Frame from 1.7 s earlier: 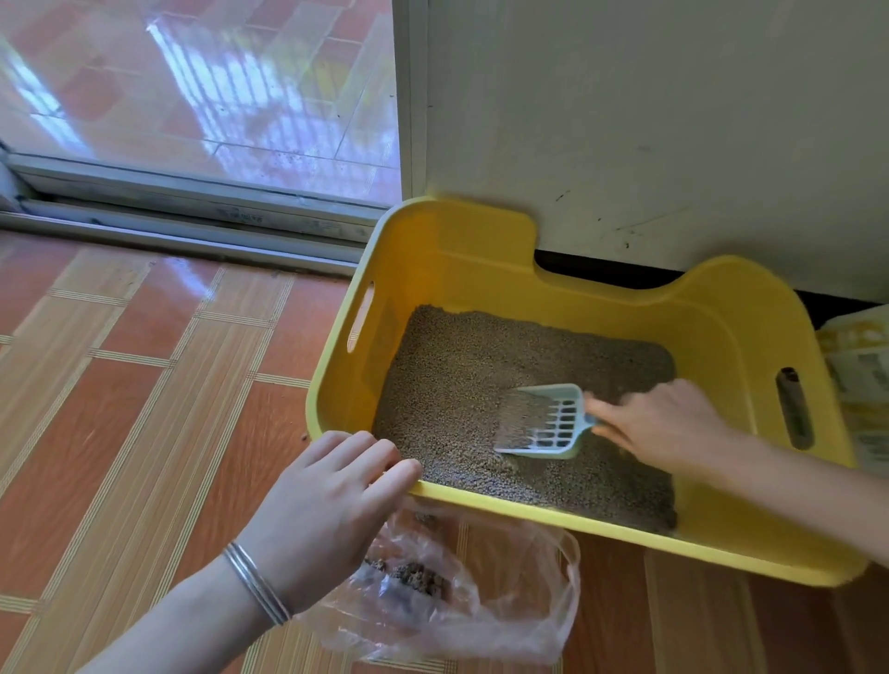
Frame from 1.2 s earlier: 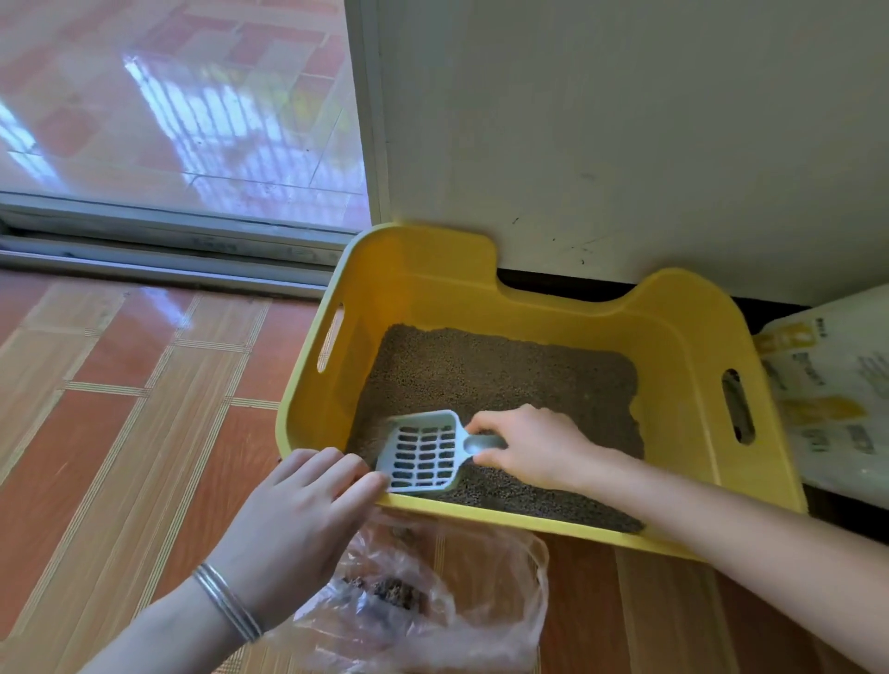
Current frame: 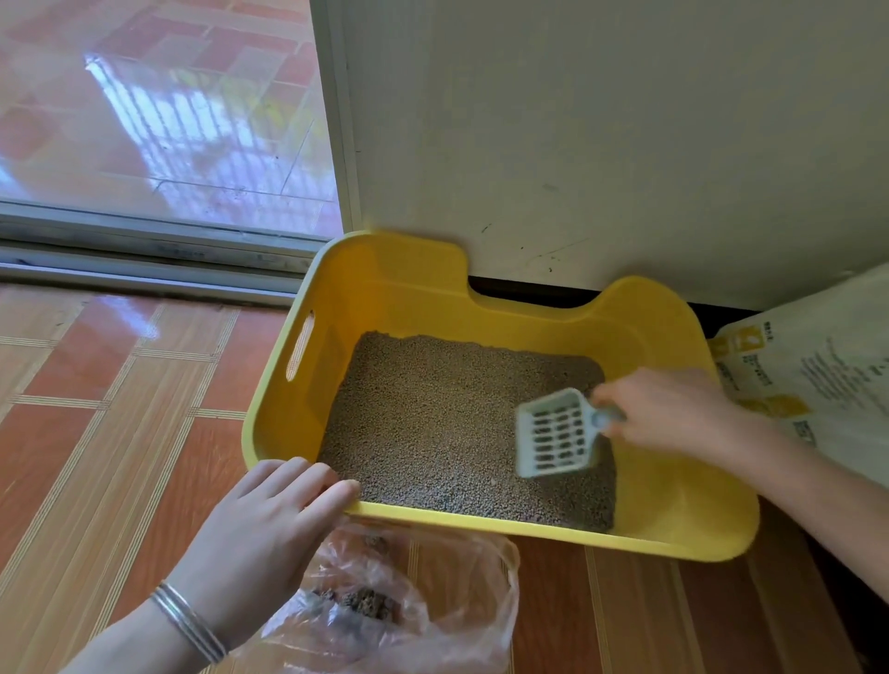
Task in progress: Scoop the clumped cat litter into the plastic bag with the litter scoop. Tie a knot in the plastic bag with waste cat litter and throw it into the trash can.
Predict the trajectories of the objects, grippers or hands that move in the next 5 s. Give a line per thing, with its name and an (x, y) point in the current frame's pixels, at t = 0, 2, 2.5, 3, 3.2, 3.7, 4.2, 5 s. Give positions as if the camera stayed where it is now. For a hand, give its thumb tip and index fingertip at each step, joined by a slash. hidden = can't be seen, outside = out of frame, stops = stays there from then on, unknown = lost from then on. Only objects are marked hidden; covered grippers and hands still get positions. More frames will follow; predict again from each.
light blue slotted litter scoop: (567, 429) (603, 489) (617, 489) (606, 506) stops
clear plastic waste bag: (394, 602) (394, 602) (394, 602) (394, 602) (394, 602) (394, 602) (378, 610) (389, 629)
left hand: (327, 508)/(344, 494) (337, 492)/(346, 482) unknown
right hand: (598, 415)/(589, 420) (639, 499)/(612, 464) (629, 505)/(614, 462) (663, 545)/(617, 502) (649, 555)/(609, 510) (507, 649)/(471, 641) (495, 617)/(464, 601) (480, 558)/(472, 546)

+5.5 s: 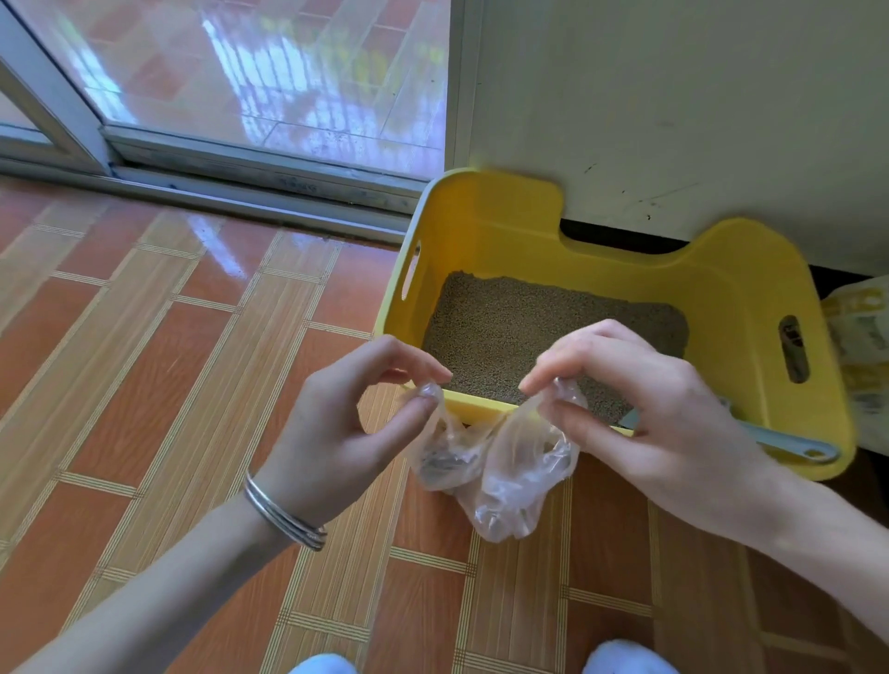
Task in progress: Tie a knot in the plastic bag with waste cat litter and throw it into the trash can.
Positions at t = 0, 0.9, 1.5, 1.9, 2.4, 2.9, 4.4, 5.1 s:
clear plastic waste bag: (497, 461) (503, 474) (498, 478) (513, 496) (501, 473) (513, 478) (461, 452) (467, 452)
left hand: (438, 391)/(444, 383) (502, 433)/(453, 402) (484, 424)/(474, 425) (495, 481)/(484, 463) (479, 438)/(470, 430) (479, 452)/(476, 443) (456, 395)/(427, 362) (433, 392)/(415, 370)
right hand: (541, 408)/(521, 394) (483, 447)/(474, 415) (488, 452)/(503, 449) (509, 419)/(538, 426) (519, 440)/(536, 447) (490, 436)/(514, 436) (477, 407)/(476, 385) (430, 395)/(442, 391)

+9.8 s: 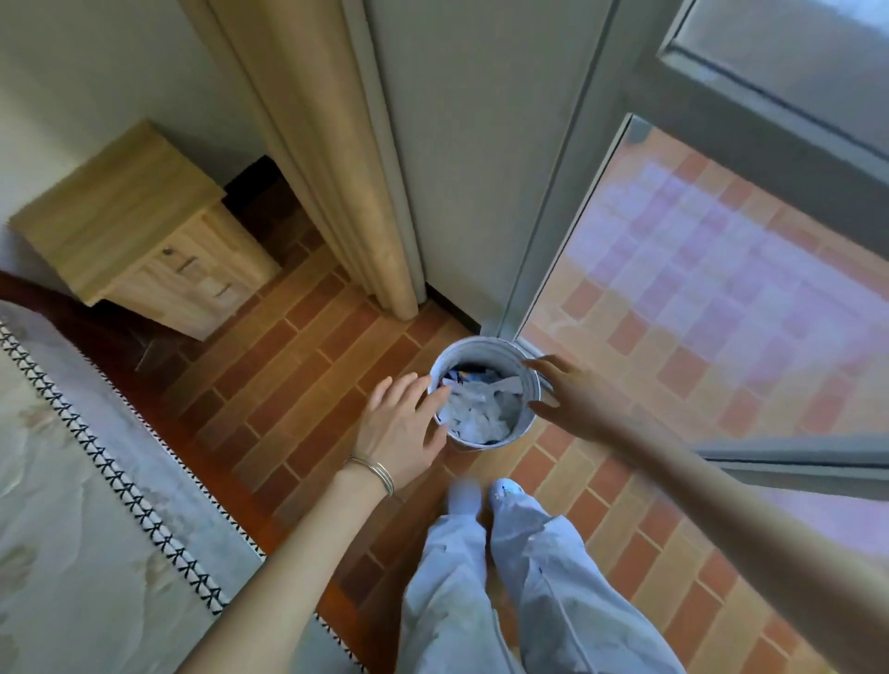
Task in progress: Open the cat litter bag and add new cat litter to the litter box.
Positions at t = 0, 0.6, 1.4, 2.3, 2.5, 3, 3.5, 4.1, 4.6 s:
left hand: (441, 426)/(440, 398) (572, 413)/(586, 370) outside outside outside outside outside outside outside
right hand: (529, 397)/(523, 357) (648, 453)/(670, 390) outside outside outside outside outside outside outside

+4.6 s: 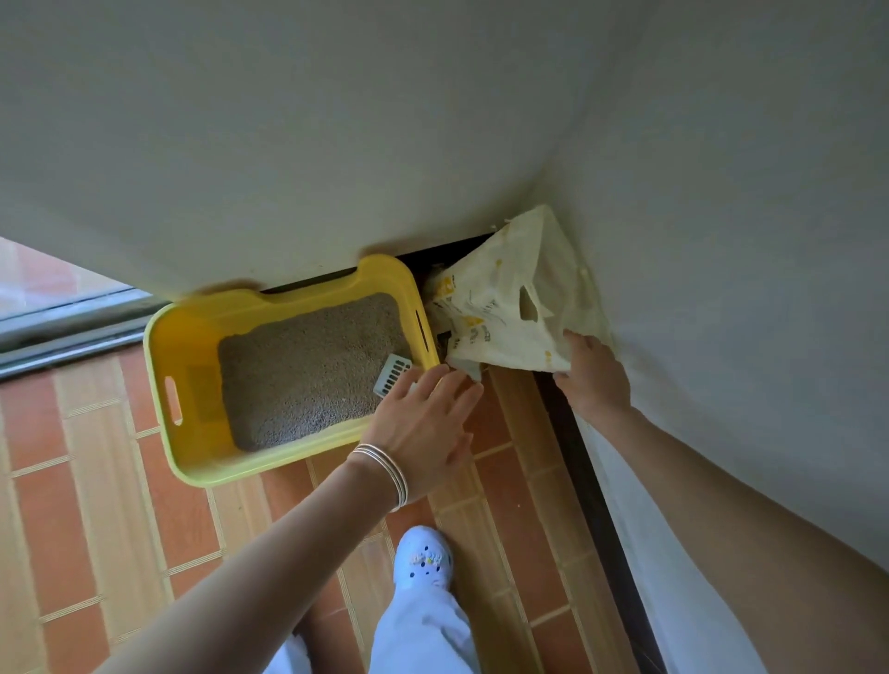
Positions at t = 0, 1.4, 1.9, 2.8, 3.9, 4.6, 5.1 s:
white and yellow cat litter bag: (514, 299) (504, 415) (303, 358) (224, 466) (247, 444) (256, 559) (282, 477)
left hand: (467, 434)/(464, 396) (434, 546)/(410, 452) (324, 560)/(264, 520) (148, 625)/(128, 651) (106, 598)/(74, 613) (175, 635)/(148, 663) (245, 643)/(233, 618)
right hand: (558, 370)/(567, 330) (451, 449)/(478, 456) (75, 534)/(114, 539) (153, 581)/(123, 573) (213, 640)/(220, 652) outside (262, 624)/(274, 625)

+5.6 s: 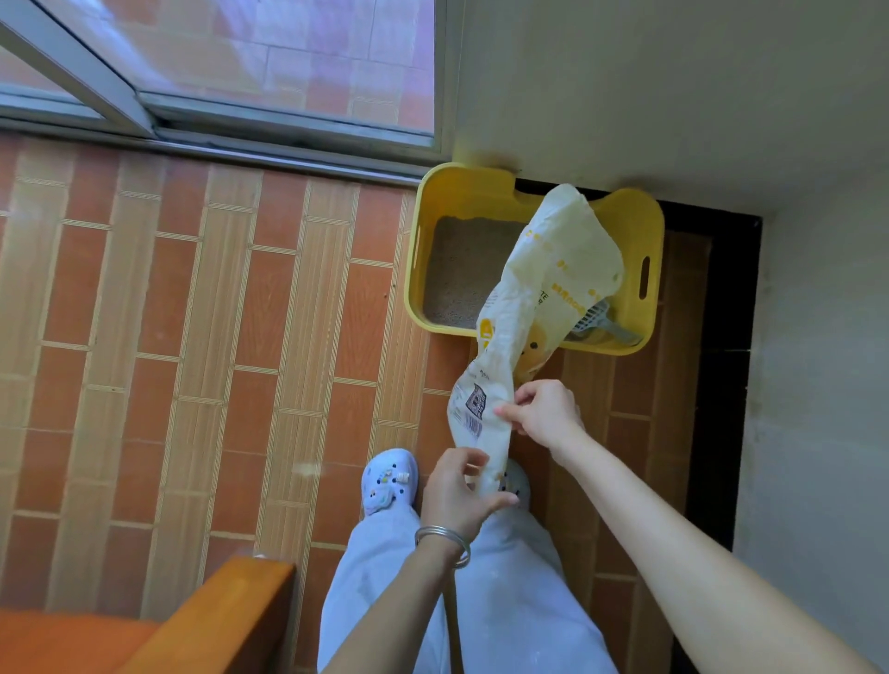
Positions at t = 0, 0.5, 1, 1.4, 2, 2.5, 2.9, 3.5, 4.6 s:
white and yellow cat litter bag: (528, 320) (530, 319) (533, 322) (537, 312) (534, 308) (539, 324) (542, 331) (523, 335) (505, 361)
left hand: (521, 500)/(492, 466) (492, 481)/(487, 479) (502, 491)/(492, 485) (515, 469)/(504, 466) (529, 412)/(521, 409) (541, 407)/(530, 404) (555, 413)/(546, 409) (513, 467)/(502, 462) (503, 372)/(472, 357)
right hand: (489, 408)/(506, 415) (508, 407)/(510, 397) (481, 523)/(497, 485) (526, 485)/(522, 497) (555, 463)/(555, 474) (553, 470)/(557, 479) (555, 480)/(561, 490) (537, 499)/(524, 500) (481, 424)/(487, 421)

